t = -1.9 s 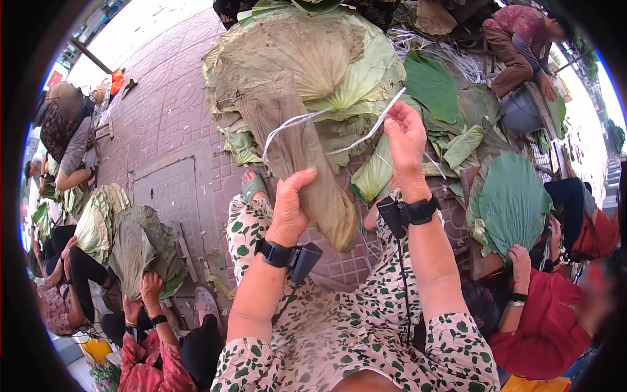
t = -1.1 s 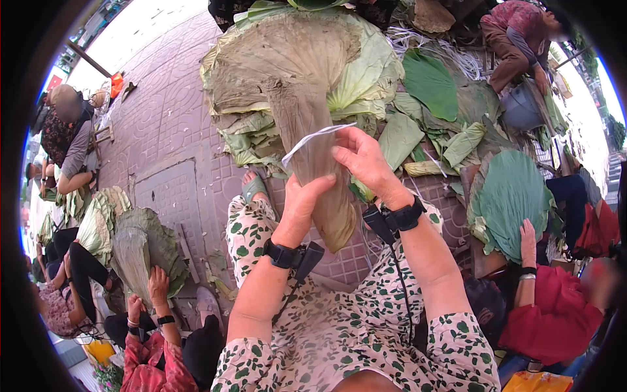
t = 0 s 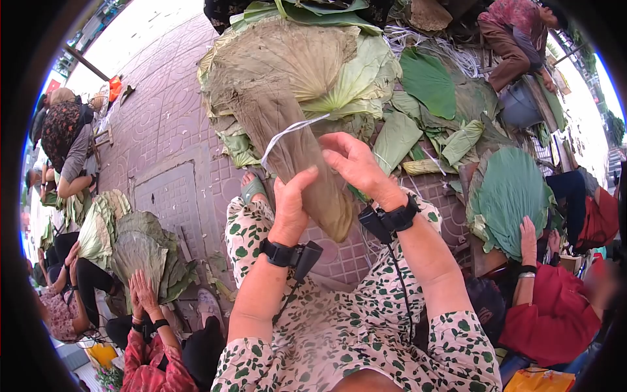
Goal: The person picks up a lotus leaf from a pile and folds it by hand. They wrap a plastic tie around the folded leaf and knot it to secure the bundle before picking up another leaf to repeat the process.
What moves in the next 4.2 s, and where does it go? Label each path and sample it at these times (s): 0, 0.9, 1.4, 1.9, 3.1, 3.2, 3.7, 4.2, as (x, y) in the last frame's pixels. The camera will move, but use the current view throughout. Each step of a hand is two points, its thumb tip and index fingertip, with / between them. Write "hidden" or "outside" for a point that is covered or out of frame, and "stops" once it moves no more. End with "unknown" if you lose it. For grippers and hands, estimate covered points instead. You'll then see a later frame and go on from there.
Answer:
brown dried lotus leaf bundle: (297, 157) (298, 158) (298, 157) (299, 160) (302, 154) (301, 154) (302, 156) (315, 144)
white plastic tie: (288, 129) (296, 134) (296, 132) (297, 132) (302, 140) (301, 140) (298, 135) (312, 122)
left hand: (312, 170)/(311, 155) (318, 173)/(318, 157) (318, 172)/(317, 156) (318, 172)/(319, 160) (322, 172)/(321, 158) (322, 171)/(321, 158) (322, 171)/(320, 157) (330, 172)/(329, 158)

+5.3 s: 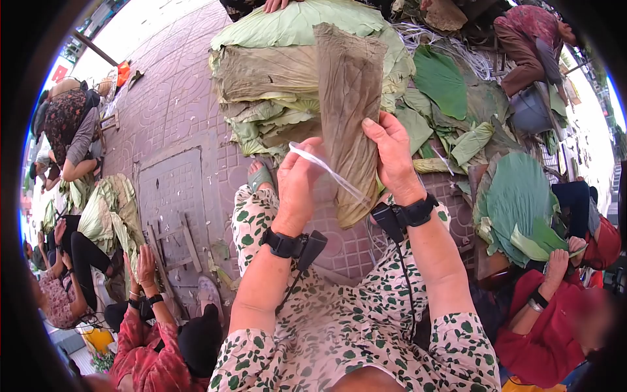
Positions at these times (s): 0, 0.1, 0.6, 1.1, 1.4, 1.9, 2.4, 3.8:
brown dried lotus leaf bundle: (350, 118) (358, 114) (353, 120) (327, 123) (314, 127) (332, 124) (320, 129) (326, 118)
white plastic tie: (315, 160) (299, 161) (274, 174) (301, 180) (285, 182) (289, 191) (272, 201) (318, 136)
left hand: (309, 149)/(315, 140) (294, 147)/(303, 140) (294, 147)/(301, 141) (318, 151)/(317, 146) (302, 148)/(309, 139) (309, 143)/(320, 136) (282, 144)/(305, 131) (303, 145)/(314, 141)
right hand: (370, 121)/(364, 112) (376, 118)/(370, 110) (371, 120)/(368, 111) (345, 135)/(343, 121) (336, 145)/(339, 120) (364, 130)/(364, 111) (347, 140)/(349, 116) (364, 123)/(362, 115)

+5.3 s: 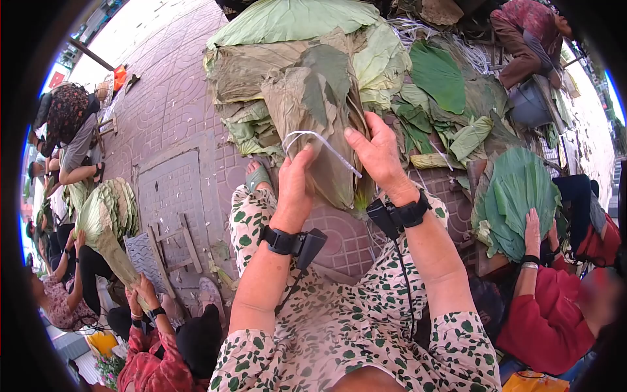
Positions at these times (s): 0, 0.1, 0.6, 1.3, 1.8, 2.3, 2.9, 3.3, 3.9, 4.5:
brown dried lotus leaf bundle: (315, 120) (317, 119) (321, 117) (314, 109) (305, 115) (311, 111) (372, 94) (433, 82) (279, 17) (283, 23)
white plastic tie: (312, 133) (312, 133) (309, 131) (308, 117) hidden hidden (287, 150) (284, 155) (262, 149) (272, 156)
left hand: (307, 146)/(312, 144) (307, 146)/(313, 143) (299, 144)/(308, 140) (323, 152)/(304, 136) (277, 140)/(295, 128) (278, 139)/(294, 127) (287, 145)/(300, 142) (295, 149)/(307, 147) (269, 145)/(282, 141) (286, 154)/(297, 149)
right hand: (350, 131)/(350, 116) (350, 132)/(350, 116) (353, 125)/(351, 112) (349, 134)/(351, 120) (347, 134)/(349, 117) (358, 130)/(357, 109) (408, 107)/(415, 94) (451, 105)/(468, 94) (328, 81)/(323, 61) (341, 86)/(342, 63)

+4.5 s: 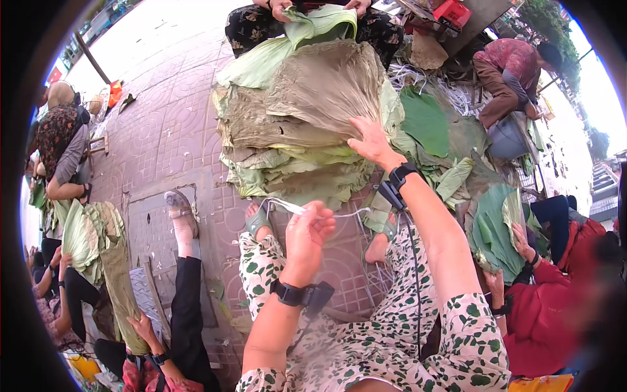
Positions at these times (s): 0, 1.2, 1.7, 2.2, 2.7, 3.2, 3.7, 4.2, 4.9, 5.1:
brown dried lotus leaf bundle: (328, 88) (570, 372) stops
white plastic tie: (297, 209) (403, 268) (437, 272) (468, 275) (464, 263) (462, 266) (461, 264) (462, 269) stops
left hand: (311, 208)/(320, 204) (403, 290)/(399, 294) (406, 313)/(406, 310) outside/(504, 389) unknown
right hand: (351, 141)/(352, 119) (419, 297)/(417, 282) (427, 295)/(417, 290) (461, 289)/(451, 285) (458, 286)/(450, 282) (456, 288)/(451, 284) (453, 288)/(449, 284) (456, 290)/(451, 285) stops

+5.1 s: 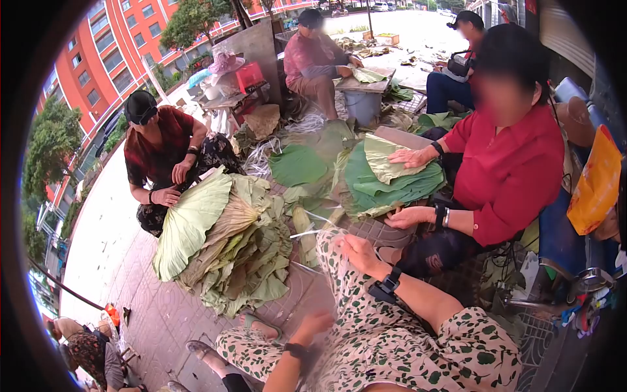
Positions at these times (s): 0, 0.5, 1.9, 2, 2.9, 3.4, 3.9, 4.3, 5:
white plastic tie: (330, 227) (322, 231) (247, 295) (248, 284) (233, 232) (254, 222) (285, 203) (328, 200) (374, 253)
left hand: (329, 312)/(329, 310) (332, 327)/(332, 322) (345, 322)/(350, 319) (344, 321)/(349, 317) (317, 320)/(325, 320) (249, 292)/(251, 289) (215, 312)/(203, 303) stops
right hand: (343, 244)/(340, 245) (337, 246)/(338, 248) (253, 297)/(256, 306) (251, 286)/(254, 295) (236, 237)/(236, 244) (255, 230)/(253, 235) (286, 216)/(284, 220) (325, 205)/(322, 209) (380, 267)/(383, 264)

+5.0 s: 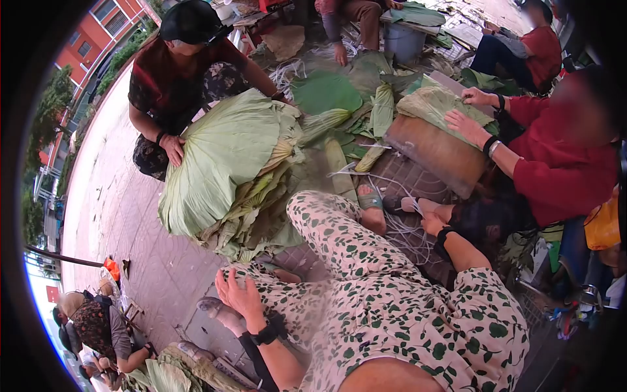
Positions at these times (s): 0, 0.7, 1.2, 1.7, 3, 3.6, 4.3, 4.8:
white plastic tie: (416, 206) (370, 201) (374, 213) (380, 210) (373, 202) (367, 194) (352, 173) (344, 162)
left hand: (247, 280)/(234, 272) (244, 284)/(231, 277) (242, 285)/(230, 279) (242, 285)/(230, 279) (241, 286)/(231, 280) (240, 295)/(229, 290) stops
right hand: (423, 223)/(423, 219) (369, 228)/(365, 223) (375, 231)/(373, 228) (384, 228)/(384, 226) (369, 237)/(369, 235) (367, 214)/(367, 214) (345, 188)/(348, 186) (348, 158)/(349, 157)

